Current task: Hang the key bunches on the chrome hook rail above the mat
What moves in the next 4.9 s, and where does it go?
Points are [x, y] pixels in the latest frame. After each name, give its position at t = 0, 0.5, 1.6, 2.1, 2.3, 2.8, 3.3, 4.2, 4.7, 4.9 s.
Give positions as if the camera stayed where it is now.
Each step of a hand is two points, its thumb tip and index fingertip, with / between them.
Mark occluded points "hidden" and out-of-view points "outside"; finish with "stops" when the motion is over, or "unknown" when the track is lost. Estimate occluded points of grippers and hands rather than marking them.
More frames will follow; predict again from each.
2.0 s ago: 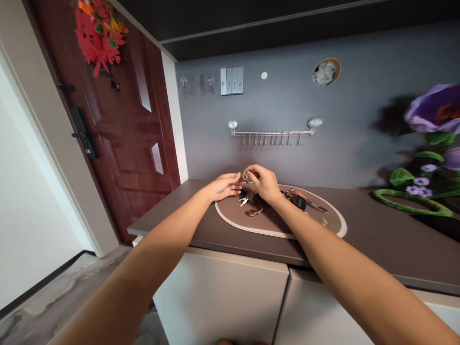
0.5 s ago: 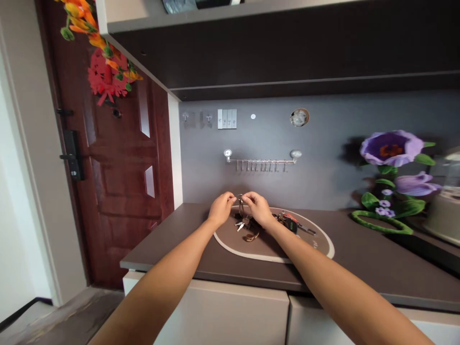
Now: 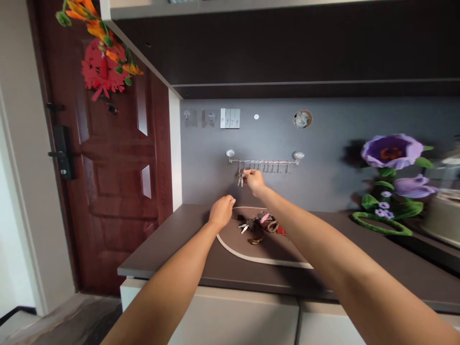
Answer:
left hand: [234, 200]/[234, 205] [235, 201]/[235, 206] [238, 218]/[242, 215] [239, 219]/[241, 218] [239, 216]/[240, 219] [237, 205]/[239, 210] [239, 201]/[239, 205] [236, 202]/[238, 204] [240, 206]/[242, 210] [241, 207]/[243, 210]
right hand: [244, 170]/[243, 174] [242, 169]/[241, 170] [245, 189]/[244, 187] [250, 205]/[247, 202] [249, 207]/[246, 203] [248, 208]/[244, 205] [244, 208]/[242, 206] [247, 204]/[244, 205] stops

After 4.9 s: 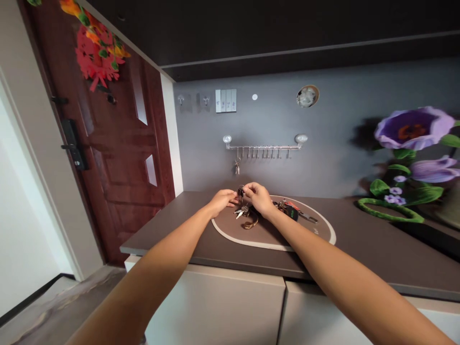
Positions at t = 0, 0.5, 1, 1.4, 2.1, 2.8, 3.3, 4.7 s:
black-headed key bunch: [241, 194] [244, 180] [242, 162] [241, 163] stops
key bunch with brown leather strap: [247, 219] [247, 219] [247, 219] [247, 219] [247, 219] [247, 219] [247, 219] [237, 202]
left hand: [237, 193]/[240, 197] [235, 196]/[237, 197] [236, 197]/[238, 200] [237, 198]/[239, 201] [237, 198]/[239, 201] [240, 200]/[242, 201] [243, 206]/[247, 203] [235, 188]/[234, 190]
right hand: [244, 188]/[244, 190] [247, 175]/[247, 178] [246, 158]/[245, 157] [245, 157]/[244, 156] [245, 162]/[244, 161] [248, 173]/[245, 173] [251, 195]/[247, 193] [243, 196]/[241, 193]

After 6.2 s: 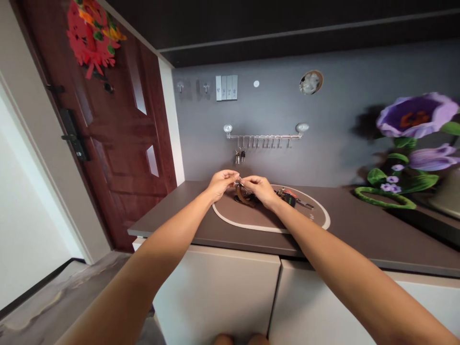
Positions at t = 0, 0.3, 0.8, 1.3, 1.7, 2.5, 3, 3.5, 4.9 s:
key bunch with brown leather strap: [241, 191] [242, 186] [247, 164] [246, 156] [244, 157] [246, 161] stops
left hand: [239, 175]/[238, 175] [237, 172]/[238, 175] [238, 180]/[239, 185] [238, 181]/[240, 187] [239, 182]/[240, 188] [238, 182]/[239, 187] [239, 186]/[240, 188] [240, 194]/[241, 194] [236, 182]/[233, 182]
right hand: [242, 181]/[240, 183] [246, 175]/[244, 177] [253, 153]/[253, 154] [253, 146]/[252, 146] [252, 147]/[252, 147] [252, 154]/[252, 154] [252, 158]/[253, 152] [250, 178]/[247, 172] [245, 187]/[242, 187]

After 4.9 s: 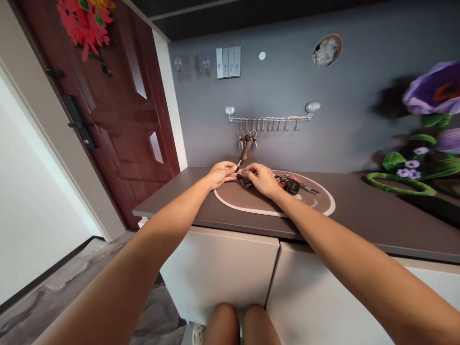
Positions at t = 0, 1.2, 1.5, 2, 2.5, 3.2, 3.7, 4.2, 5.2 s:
dark key bunch with black fob: [242, 176] [244, 171] [247, 173] [253, 168] [258, 139] stops
left hand: [238, 166]/[236, 167] [242, 167]/[239, 165] [244, 170]/[242, 167] [245, 171]/[245, 174] [246, 174]/[247, 178] [246, 173]/[247, 178] [246, 174]/[247, 178] stops
right hand: [248, 172]/[244, 172] [247, 166]/[247, 169] [250, 165]/[250, 167] [255, 161]/[256, 164] [262, 134]/[262, 137] [263, 128]/[261, 130] [261, 133]/[260, 135] unknown

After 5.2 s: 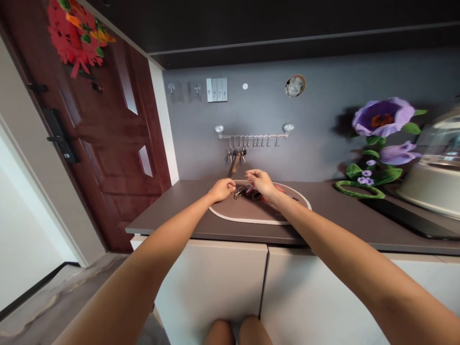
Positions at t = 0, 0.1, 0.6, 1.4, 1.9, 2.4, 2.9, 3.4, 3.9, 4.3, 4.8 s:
small key ring with slim key: hidden hidden hidden hidden [247, 182] [252, 176] [250, 175] [248, 168] [251, 154] stops
left hand: [235, 188]/[235, 187] [235, 188]/[236, 186] [244, 181]/[244, 182] [247, 187]/[249, 188] [247, 179]/[247, 179] [252, 172]/[250, 172] [251, 172]/[251, 171] [246, 168]/[246, 166] [242, 170]/[244, 169] stops
right hand: [246, 175]/[246, 173] [248, 177]/[247, 175] [254, 180]/[251, 177] [259, 182]/[254, 179] [257, 182]/[252, 180] [254, 174]/[252, 176] [252, 173]/[252, 174] [249, 165]/[251, 167] [253, 151]/[253, 151] [252, 148]/[251, 146] [251, 150]/[250, 148]

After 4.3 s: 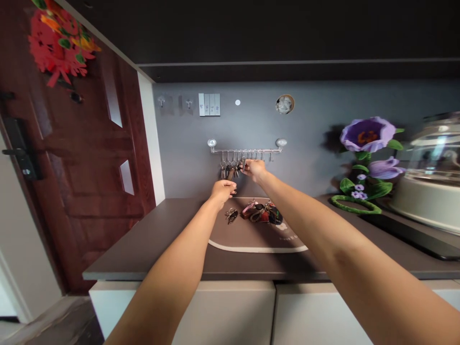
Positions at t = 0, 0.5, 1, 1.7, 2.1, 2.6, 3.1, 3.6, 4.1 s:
key bunch with pink strap: [248, 209] [248, 209] [248, 209] [248, 209] [248, 209] [248, 207] [242, 201] [241, 188] [244, 185]
left hand: [235, 186]/[237, 185] [235, 185]/[236, 185] [236, 187]/[237, 187] [242, 193]/[241, 193] [251, 205]/[248, 207] [246, 208]/[245, 212] [239, 187]/[238, 195] [230, 173]/[233, 179] [232, 169]/[238, 171]
right hand: [246, 162]/[245, 161] [245, 164]/[244, 163] [245, 168]/[245, 166] [249, 174]/[249, 172] [258, 192]/[256, 188] [258, 194]/[252, 191] [256, 194]/[251, 191] [253, 195]/[248, 191] [249, 193]/[247, 191]

